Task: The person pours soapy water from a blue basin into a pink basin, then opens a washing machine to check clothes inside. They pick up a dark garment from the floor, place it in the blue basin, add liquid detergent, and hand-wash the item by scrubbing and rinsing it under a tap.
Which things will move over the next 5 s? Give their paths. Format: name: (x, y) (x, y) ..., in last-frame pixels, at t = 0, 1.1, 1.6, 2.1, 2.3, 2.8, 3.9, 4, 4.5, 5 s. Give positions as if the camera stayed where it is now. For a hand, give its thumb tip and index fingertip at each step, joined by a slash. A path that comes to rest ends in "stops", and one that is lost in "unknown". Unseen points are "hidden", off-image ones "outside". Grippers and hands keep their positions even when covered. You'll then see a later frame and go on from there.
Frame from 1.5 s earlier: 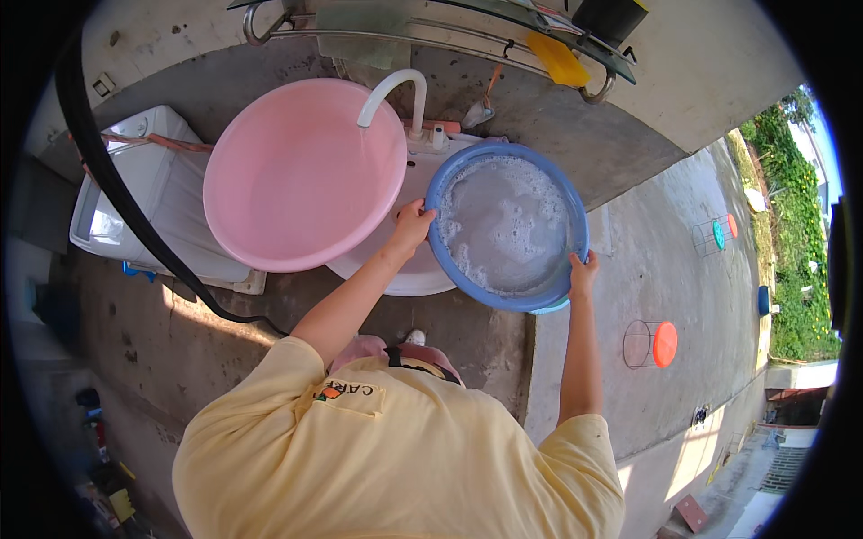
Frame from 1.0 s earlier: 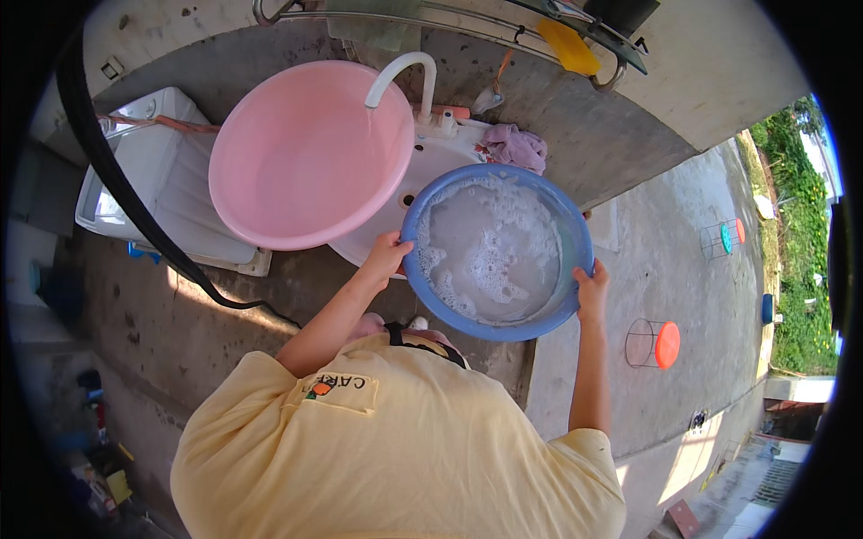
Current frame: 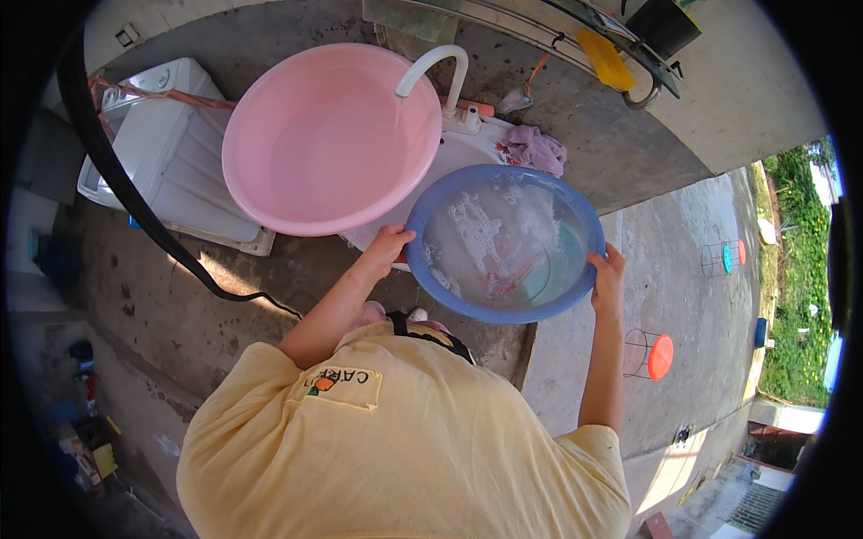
translucent blue basin: (504, 244) (504, 230) (531, 253) (527, 231) (516, 214) (516, 187) (513, 194) stops
white washing machine lid: (143, 132) (143, 132) (143, 132) (143, 132) (143, 132) (143, 132) (143, 132) (143, 132) (150, 146) (120, 102)
left hand: (414, 232)/(419, 237) (432, 233)/(427, 223) (448, 247)/(449, 248) (437, 249)/(442, 252) (441, 250)/(448, 249) (461, 240)/(464, 226) (159, 279)/(161, 273) (147, 281)/(149, 277) (127, 212)/(114, 183) (75, 130)/(65, 129)
right hand: (591, 253)/(592, 240) (577, 259)/(580, 241) (614, 258)/(612, 242) (620, 190)/(610, 180) (592, 154)/(579, 143) (568, 171)/(573, 135) (161, 227)/(148, 209) (149, 218)/(132, 206) (142, 210)/(130, 211) (91, 149)/(81, 144)

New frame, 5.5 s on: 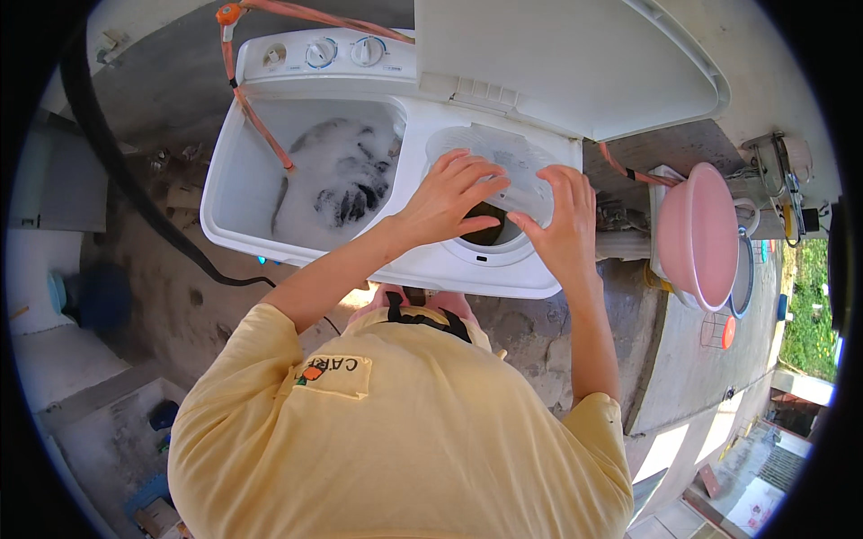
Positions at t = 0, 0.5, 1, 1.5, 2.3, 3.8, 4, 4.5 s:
white washing machine lid: (560, 65) (560, 65) (560, 65) (560, 65) (560, 65) (488, 195) stops
translucent inner spin-tub cover: (491, 168) (511, 99) (511, 99) (511, 99) (511, 99) hidden hidden hidden
left hand: (494, 208)/(505, 186) (478, 109)/(480, 62) (434, 164)/(431, 128) (432, 164)/(433, 139) (433, 159)/(435, 147) (408, 129)/(399, 121) (448, 158)/(419, 121) (439, 156)/(419, 127)
right hand: (524, 211)/(543, 176) (493, 222)/(493, 213) (461, 252)/(454, 242) (446, 192)/(450, 184) (457, 232)/(452, 212) (540, 301)/(545, 288) (570, 243)/(588, 227) (558, 225)/(566, 212)

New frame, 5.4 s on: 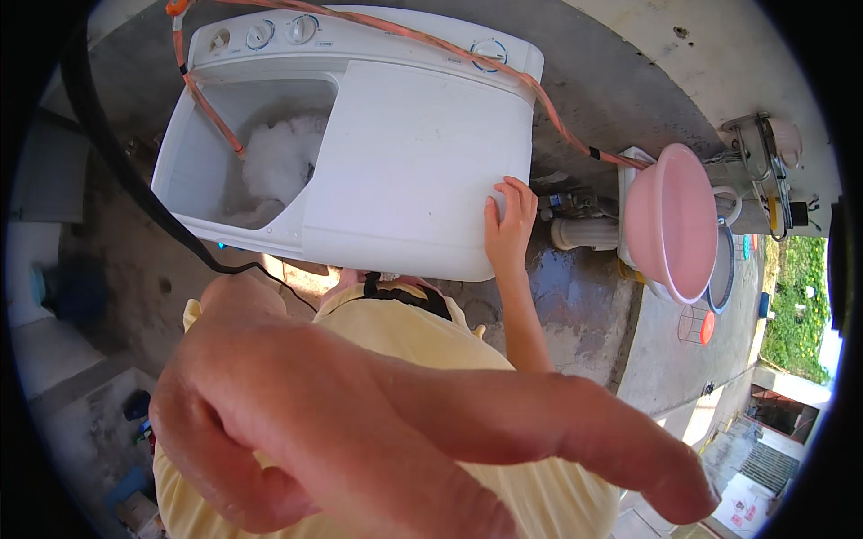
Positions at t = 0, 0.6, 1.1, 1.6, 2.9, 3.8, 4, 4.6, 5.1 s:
left hand: outside outside outside outside outside/(327, 538) (373, 201)/(358, 181) (363, 182)/(351, 175) (291, 388)/(287, 384) (378, 499)/(374, 499)

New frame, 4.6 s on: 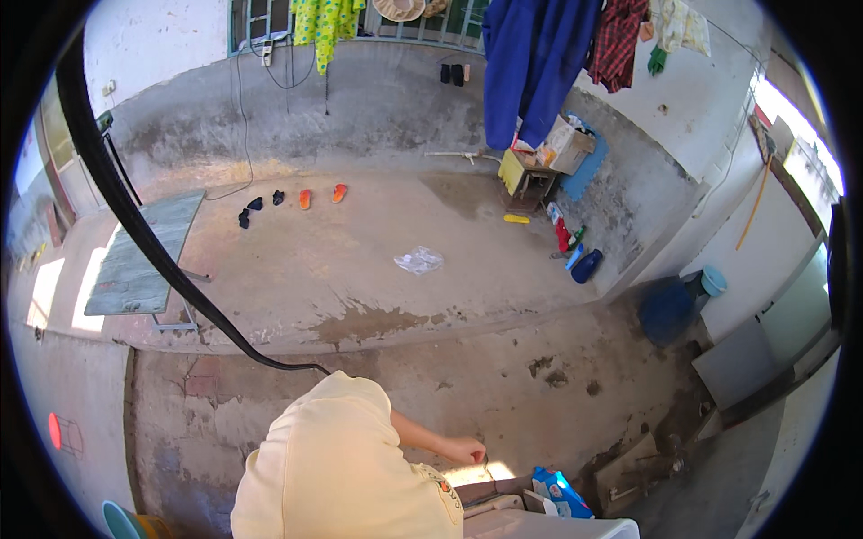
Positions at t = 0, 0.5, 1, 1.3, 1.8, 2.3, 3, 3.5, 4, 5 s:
off-white towel: hidden hidden hidden hidden outside outside outside (629, 23) (604, 28) hidden
green polka-dot cloth: (325, 24) (325, 24) (325, 24) (325, 24) (325, 24) (344, 5) (555, 65) (637, 110) (628, 74) hidden
blue jacket: (537, 65) (537, 65) (537, 65) (537, 65) (537, 65) (537, 65) (498, 67) (575, 118) (673, 213) (673, 213)
red plaid garment: (618, 43) (618, 43) (618, 43) (618, 43) (618, 43) (618, 43) (618, 43) (668, 21) (636, 59) hidden
left hand: (470, 462)/(474, 462) (347, 343)/(350, 335) (292, 318)/(288, 312) (286, 276)/(281, 272) (247, 203)/(243, 201) (241, 226)/(237, 228) (302, 199)/(304, 195) (410, 151)/(409, 150) (393, 161)/(388, 160) (289, 180)/(283, 184)

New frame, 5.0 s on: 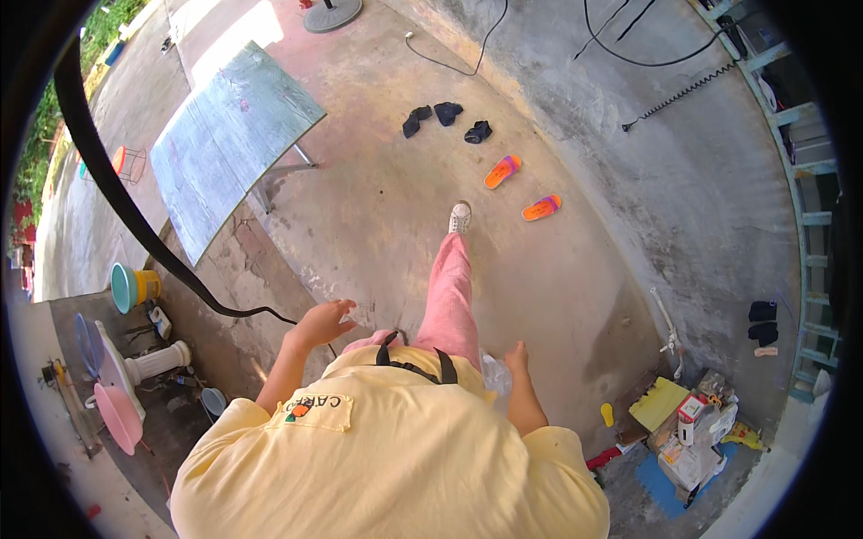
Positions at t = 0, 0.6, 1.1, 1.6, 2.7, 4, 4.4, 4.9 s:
dark sock: (477, 132) (477, 132) (477, 135) hidden (443, 123) (284, 441) (183, 420) (131, 390)
dark sock: (448, 113) (448, 113) (448, 113) (446, 127) (469, 110) (302, 394) (192, 370) (144, 366)
dark sock: (415, 120) (415, 120) (415, 120) (415, 120) (461, 130) (347, 446) (231, 425) (160, 396)
left hand: (354, 325)/(353, 306) (387, 228)/(385, 226) (405, 178)/(403, 178) (412, 176)/(411, 178) (452, 191)/(443, 196) (377, 481)/(367, 470) (262, 481)/(259, 471) (150, 406)/(151, 397)
right hand: (507, 352)/(515, 342) (495, 169)/(492, 161) (486, 139)/(490, 139) (438, 132)/(441, 130) (446, 118)/(439, 116) (286, 414)/(275, 421) (180, 388)/(178, 393) (134, 376)/(134, 377)

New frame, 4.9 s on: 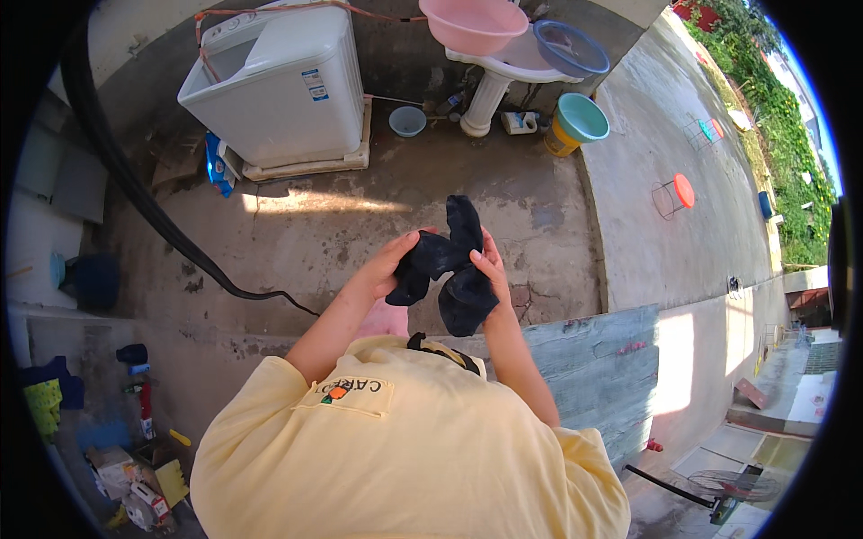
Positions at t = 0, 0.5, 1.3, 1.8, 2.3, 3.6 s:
translucent blue basin: (570, 49) (570, 49) (570, 49) (570, 49) (570, 49) (555, 62)
dark sock: (462, 226) (508, 138) (546, 82) (601, 43) hidden hidden
dark sock: (467, 299) (505, 190) (552, 122) (600, 71) hidden hidden
dark sock: (419, 263) (456, 141) (520, 90) (568, 24) hidden hidden
left hand: (419, 232)/(430, 233) (432, 117)/(434, 117) (528, 66)/(531, 70) (562, 2)/(567, 0) (572, 46)/(571, 45) (473, 11)/(468, 9)
right hand: (473, 248)/(475, 224) (525, 145)/(524, 149) (551, 83)/(549, 82) (612, 45)/(605, 39) (591, 52)/(583, 47) (594, 64)/(592, 63)

